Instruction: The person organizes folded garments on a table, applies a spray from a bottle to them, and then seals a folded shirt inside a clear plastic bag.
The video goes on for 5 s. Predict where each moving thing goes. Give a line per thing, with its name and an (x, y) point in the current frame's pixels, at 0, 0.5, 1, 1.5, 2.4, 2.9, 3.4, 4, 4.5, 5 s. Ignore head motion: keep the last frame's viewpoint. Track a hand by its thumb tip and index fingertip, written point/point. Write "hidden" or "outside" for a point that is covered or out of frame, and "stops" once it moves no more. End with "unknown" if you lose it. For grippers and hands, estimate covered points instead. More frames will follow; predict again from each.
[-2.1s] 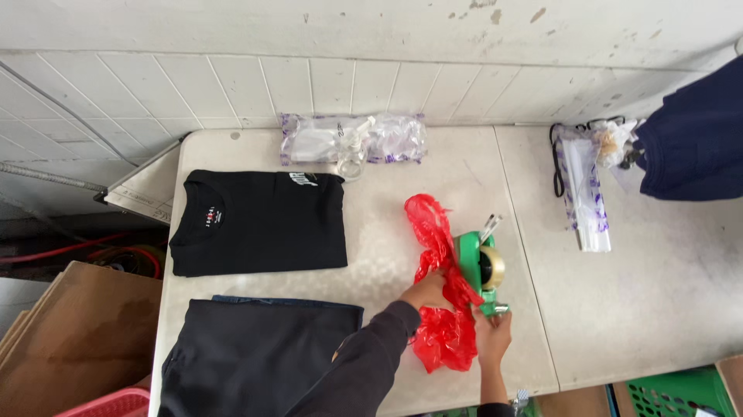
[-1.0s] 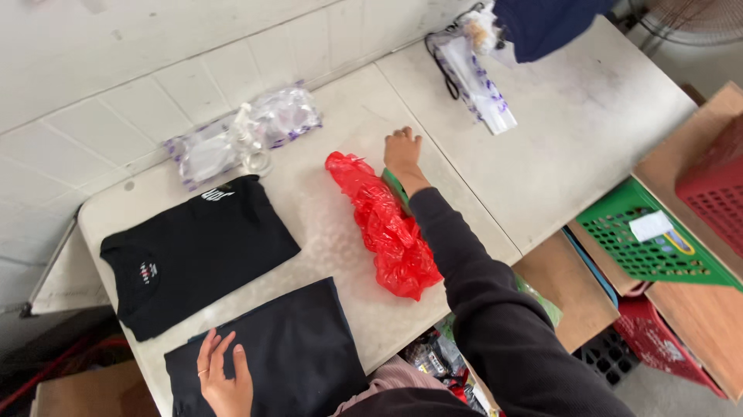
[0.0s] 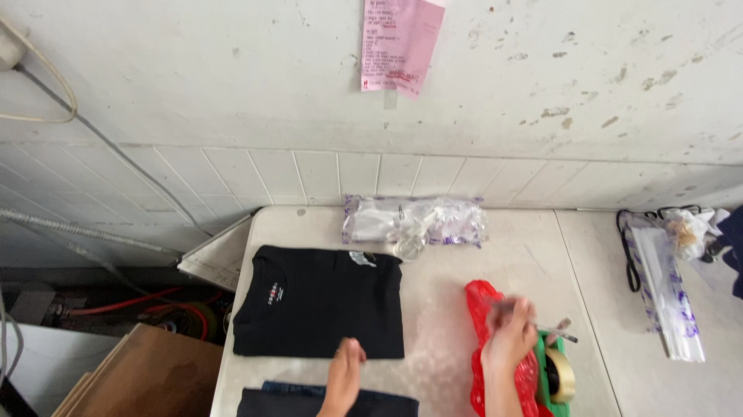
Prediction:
clear pen with black grip: (540, 326) (420, 86) (416, 74) (425, 69) (406, 85) (402, 90) (419, 82) (423, 80) (426, 100) (443, 359)
left hand: (350, 343)/(361, 360) (351, 304)/(342, 314) (352, 302)/(342, 311) (351, 300)/(342, 308) (353, 303)/(342, 308) (353, 303)/(342, 309) (353, 304)/(341, 308) (353, 304)/(342, 308) (358, 304)/(342, 308) (351, 311)/(348, 322)
right hand: (525, 300)/(509, 302) (397, 48)/(404, 51) (396, 34)/(404, 48) (414, 35)/(421, 40) (402, 68)/(397, 70) (410, 74)/(393, 72) (415, 70)/(413, 61) (425, 67)/(418, 58) (416, 84)/(418, 76) (441, 336)/(425, 338)

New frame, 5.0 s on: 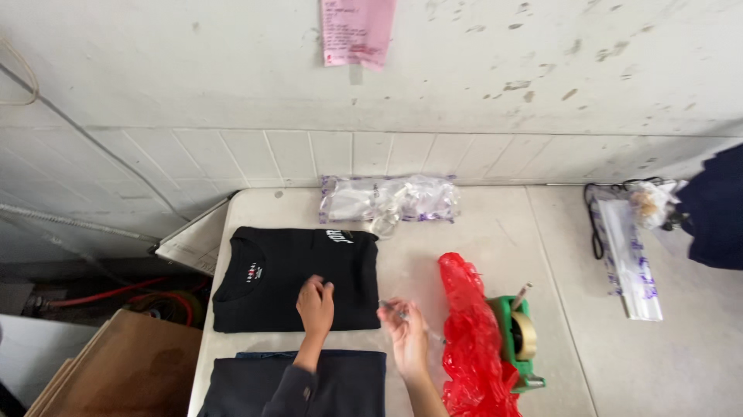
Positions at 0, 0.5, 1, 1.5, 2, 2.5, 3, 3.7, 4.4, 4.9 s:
folded plain black garment: (296, 388) (296, 388) (296, 388) (296, 388) (296, 388) (285, 370) (274, 386) outside outside outside
folded blue jeans: (273, 354) hidden hidden hidden hidden outside (274, 402) stops
clear pen with black grip: (412, 322) (455, 401) outside (530, 296) stops
left hand: (328, 285)/(325, 296) (401, 392)/(381, 405) outside outside/(304, 407) outside/(300, 401) outside/(286, 372) outside outside outside outside
right hand: (411, 302)/(396, 305) (477, 370)/(432, 406) (440, 412)/outside (513, 296)/(520, 296) (445, 391)/(444, 385) (344, 414)/(372, 382) outside/(339, 395) outside/(504, 410) outside outside/(361, 407)

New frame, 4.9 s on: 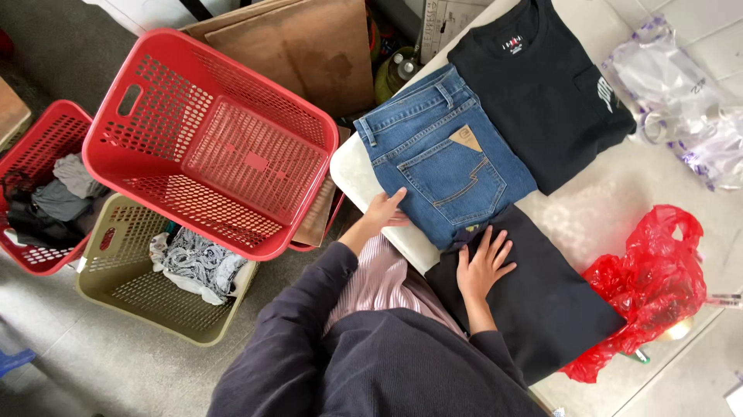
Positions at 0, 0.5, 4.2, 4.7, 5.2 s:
small white paper receipt: hidden hidden (424, 227) outside (643, 404)
empty red laundry basket: (211, 144) (240, 145) (305, 117) stops
left hand: (404, 189)/(396, 195) (330, 222)/(313, 211) (440, 221)/(427, 217) outside (684, 390)/(681, 380)
right hand: (463, 249)/(490, 230) (479, 253)/(506, 233) unknown

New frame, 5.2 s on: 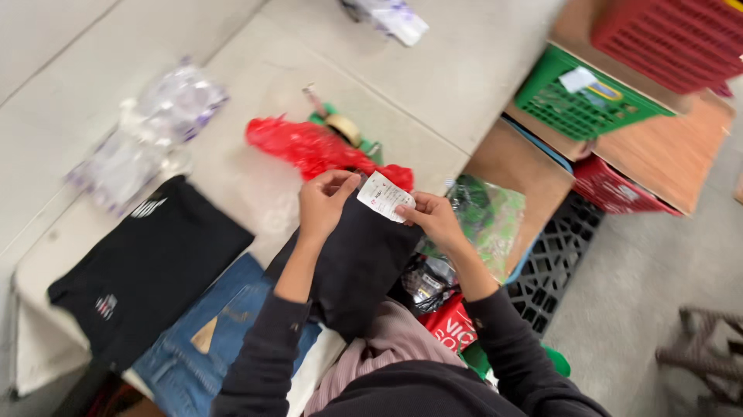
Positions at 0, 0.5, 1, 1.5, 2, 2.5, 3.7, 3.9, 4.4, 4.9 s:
clear spray bottle with white trigger: (159, 145) (159, 145) (159, 145) (159, 145) (159, 145) (159, 145) (159, 145) (159, 145) (153, 171) (223, 200)
small white paper receipt: (385, 198) (438, 178) (430, 163) stops
left hand: (361, 177)/(356, 175) (422, 161)/(419, 162) (415, 147)/(409, 144) (412, 149)/(403, 142) (328, 306)/(327, 288) outside (247, 361)/(178, 379) (248, 360)/(180, 379) (256, 359)/(179, 379) (221, 369)/(171, 383)
right hand: (396, 208)/(396, 204) (450, 186)/(454, 187) (442, 171)/(462, 181) (454, 175)/(455, 183) (359, 212)/(360, 203) (302, 109)/(299, 102) (192, 207)/(196, 169) (118, 183)/(140, 131) (135, 179)/(122, 172) (218, 214)/(207, 204)

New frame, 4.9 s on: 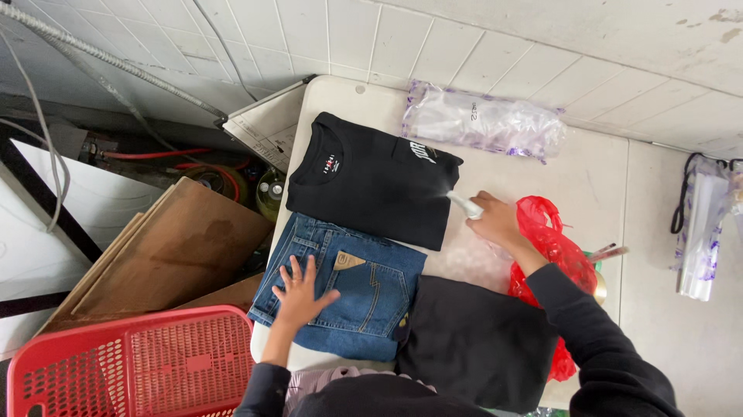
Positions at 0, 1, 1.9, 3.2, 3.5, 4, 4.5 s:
folded plain black garment: (478, 343) (478, 343) (478, 343) (478, 343) (478, 343) (468, 345) (501, 359)
clear spray bottle with white trigger: (475, 217) (446, 367) outside (508, 256) (507, 241) stops
left hand: (338, 294)/(306, 256) (252, 285)/(251, 273) (304, 274)/(294, 257) (305, 249)/(275, 233) (310, 252)/(275, 233) (406, 383)/(412, 373) (424, 390)/(417, 405)
right hand: (465, 222)/(467, 207) (442, 371)/(439, 357) outside (491, 252)/(514, 243) (499, 262)/(529, 255) (513, 361)/(531, 363) (542, 396)/(564, 383)

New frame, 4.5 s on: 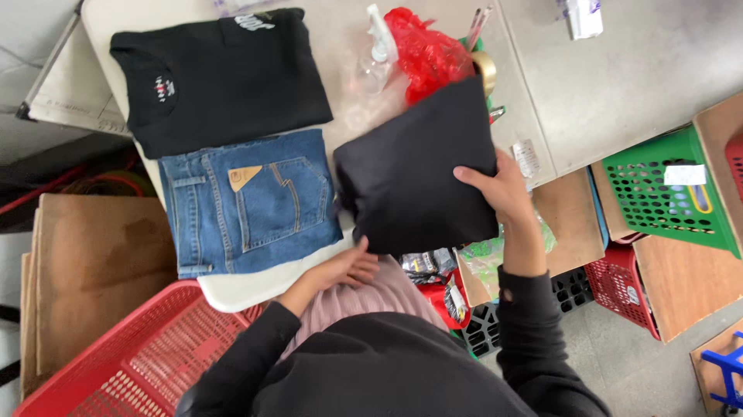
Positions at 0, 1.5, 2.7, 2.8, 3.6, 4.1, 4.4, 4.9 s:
folded black T-shirt with white logo: (222, 81) (222, 81) (196, 48) (162, 32) (241, 220) (263, 204) (277, 175) (292, 177)
folded plain black garment: (418, 171) (240, 212) (228, 205) (228, 205) (227, 158) (265, 136) (295, 124) (350, 102)
folded blue jeans: (250, 203) (250, 203) (250, 203) (250, 203) (236, 149) (258, 131) (274, 102) (292, 99)
clear spray bottle with white trigger: (376, 58) (376, 58) (376, 58) (376, 58) (376, 58) (376, 58) (376, 58) (406, 66)
left hand: (366, 237)/(377, 257) (151, 225)/(140, 233) (138, 72)/(114, 73) (95, 68)/(69, 66) (164, 237)/(149, 239) (210, 204)/(190, 217) (197, 169)/(195, 197) (246, 198)/(245, 224)
right hand: (446, 170)/(467, 152) (328, 162)/(345, 158) (263, 12)/outside (253, 2)/outside (321, 190)/(338, 178) (347, 143)/(349, 142) (356, 82)/(402, 54) (398, 65)/(419, 37)

